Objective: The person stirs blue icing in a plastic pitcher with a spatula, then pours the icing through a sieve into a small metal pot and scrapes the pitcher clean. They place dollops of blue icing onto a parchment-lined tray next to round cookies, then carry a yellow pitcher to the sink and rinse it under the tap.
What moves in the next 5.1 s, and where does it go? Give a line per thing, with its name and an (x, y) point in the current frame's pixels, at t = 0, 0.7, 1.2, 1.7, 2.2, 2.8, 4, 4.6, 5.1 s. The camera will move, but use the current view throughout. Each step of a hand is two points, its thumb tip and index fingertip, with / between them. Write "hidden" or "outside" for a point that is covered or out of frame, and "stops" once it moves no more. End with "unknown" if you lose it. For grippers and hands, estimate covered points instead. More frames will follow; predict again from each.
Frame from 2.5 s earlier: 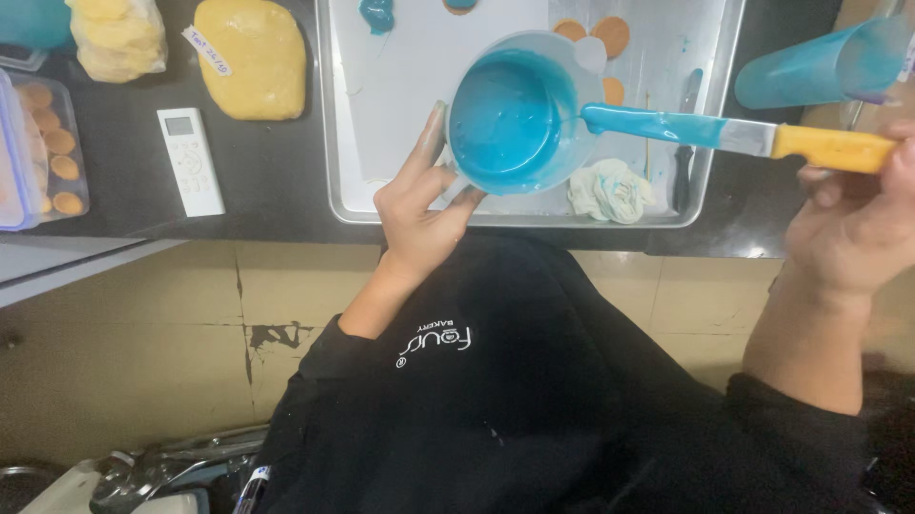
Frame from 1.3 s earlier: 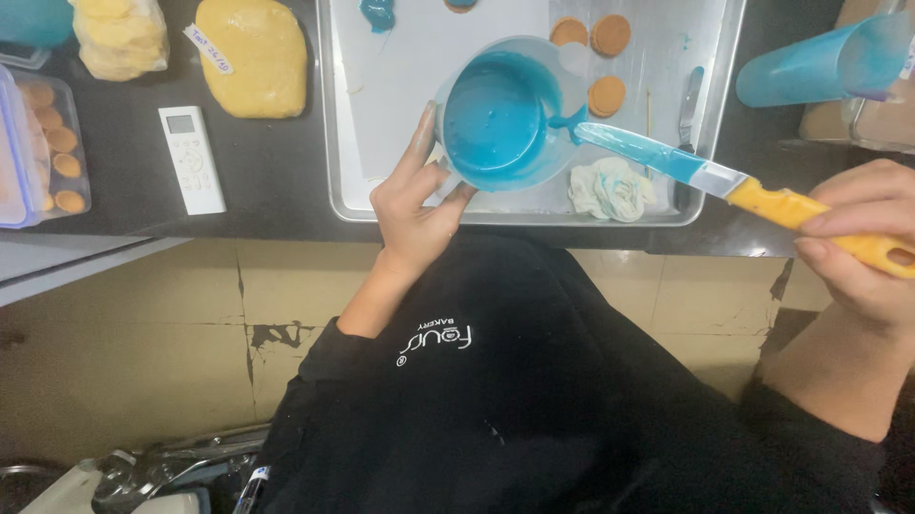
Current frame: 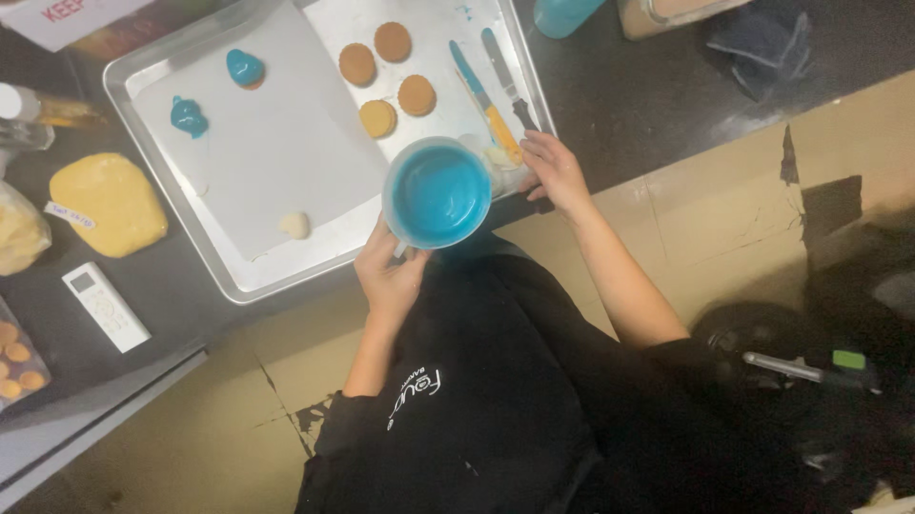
clear handled pitcher of blue icing: (437, 193) (560, 90) (520, 39) (529, 66) (537, 95) (572, 45) stops
yellow-handled palette knife: (486, 103) (375, 45) stops
round metal sieve: hidden hidden hidden hidden hidden (740, 115) outside outside outside
teal silicone spatula with lavender handle: hidden hidden hidden hidden hidden hidden outside (371, 52) (394, 31)
left hand: (432, 239)/(418, 214) (532, 127)/(521, 112) (491, 68)/(471, 65) unknown
right hand: (528, 157)/(527, 137) (560, 264)/(558, 262) (657, 177)/(653, 171) (655, 12)/(655, 2) (707, 47)/(707, 37) (783, 106)/(818, 58) outside outside outside

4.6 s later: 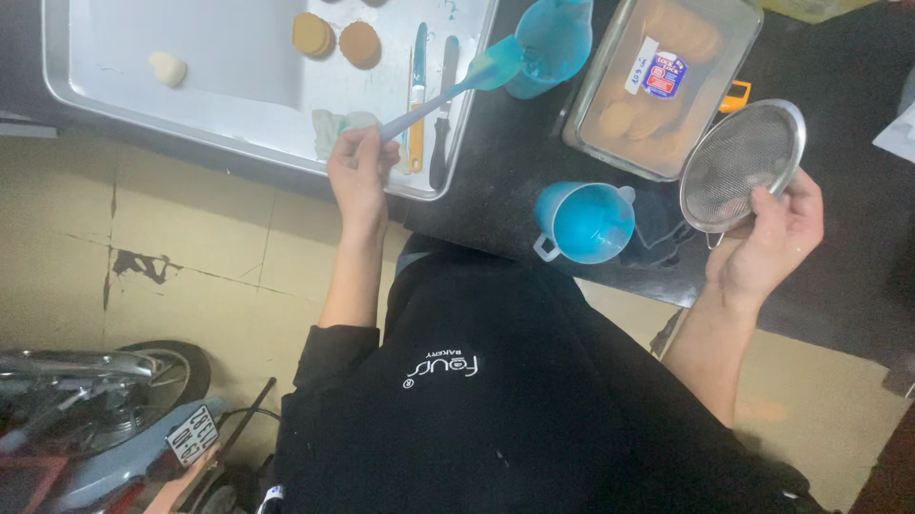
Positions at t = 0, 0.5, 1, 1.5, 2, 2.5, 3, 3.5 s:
clear handled pitcher of blue icing: (586, 221) (586, 221) (586, 221) (586, 221) (586, 221) (590, 222) (535, 195) (491, 28)
round metal sieve: (742, 166) (743, 158) (727, 148) (700, 135) (710, 137) (662, 64) (560, 42) (541, 44)
teal silicone spatula with lavender handle: (436, 100) (481, 107) (430, 113) (426, 95) (471, 54) stops
left hand: (372, 132)/(377, 133) (384, 155)/(386, 153) (393, 188)/(392, 184) (412, 146)/(411, 144) (427, 104)/(414, 77) (548, 269)/(544, 258) (500, 246)/(472, 236) (441, 61)/(418, 60)
right hand: (763, 192)/(782, 164) (765, 182)/(781, 157) (750, 172)/(761, 147) (724, 154)/(735, 129) (735, 150)/(737, 144) (718, 57)/(716, 58) (604, 47)/(605, 16) (585, 54)/(585, 20)

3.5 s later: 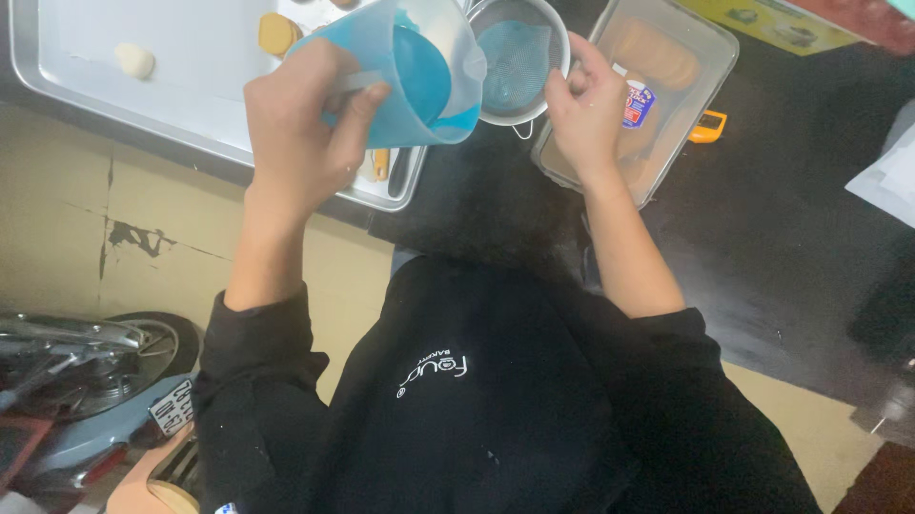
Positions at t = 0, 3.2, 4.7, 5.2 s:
clear handled pitcher of blue icing: (400, 74) (444, 47) (433, 47) (409, 28)
round metal sieve: (512, 60) (534, 55) (530, 49) (523, 22)
left hand: (379, 88)/(353, 87) outside/(372, 1) outside outside
right hand: (555, 74)/(557, 39) (569, 54)/(567, 16) (573, 48)/(569, 11) (576, 8)/outside

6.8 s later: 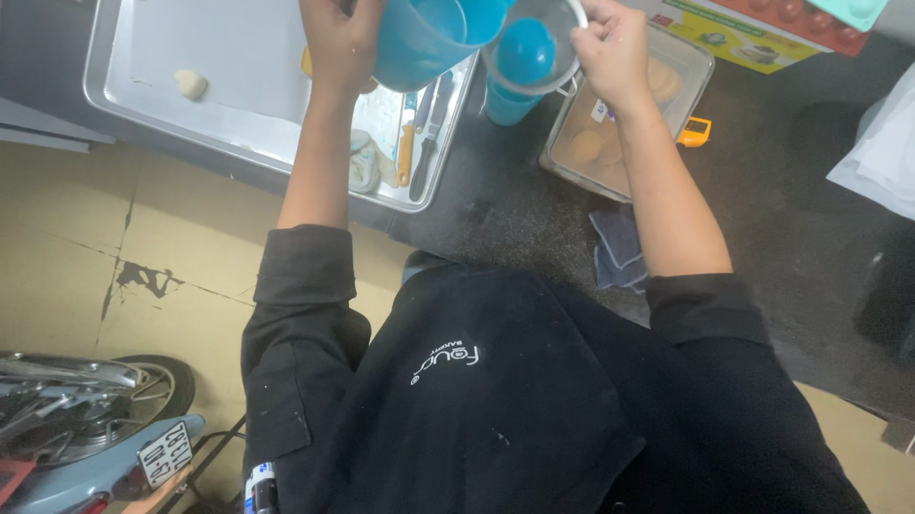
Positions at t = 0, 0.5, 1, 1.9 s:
clear handled pitcher of blue icing: (433, 37) (455, 31) (463, 32) (468, 31)
left hand: outside outside outside/(425, 6) outside/(418, 1)

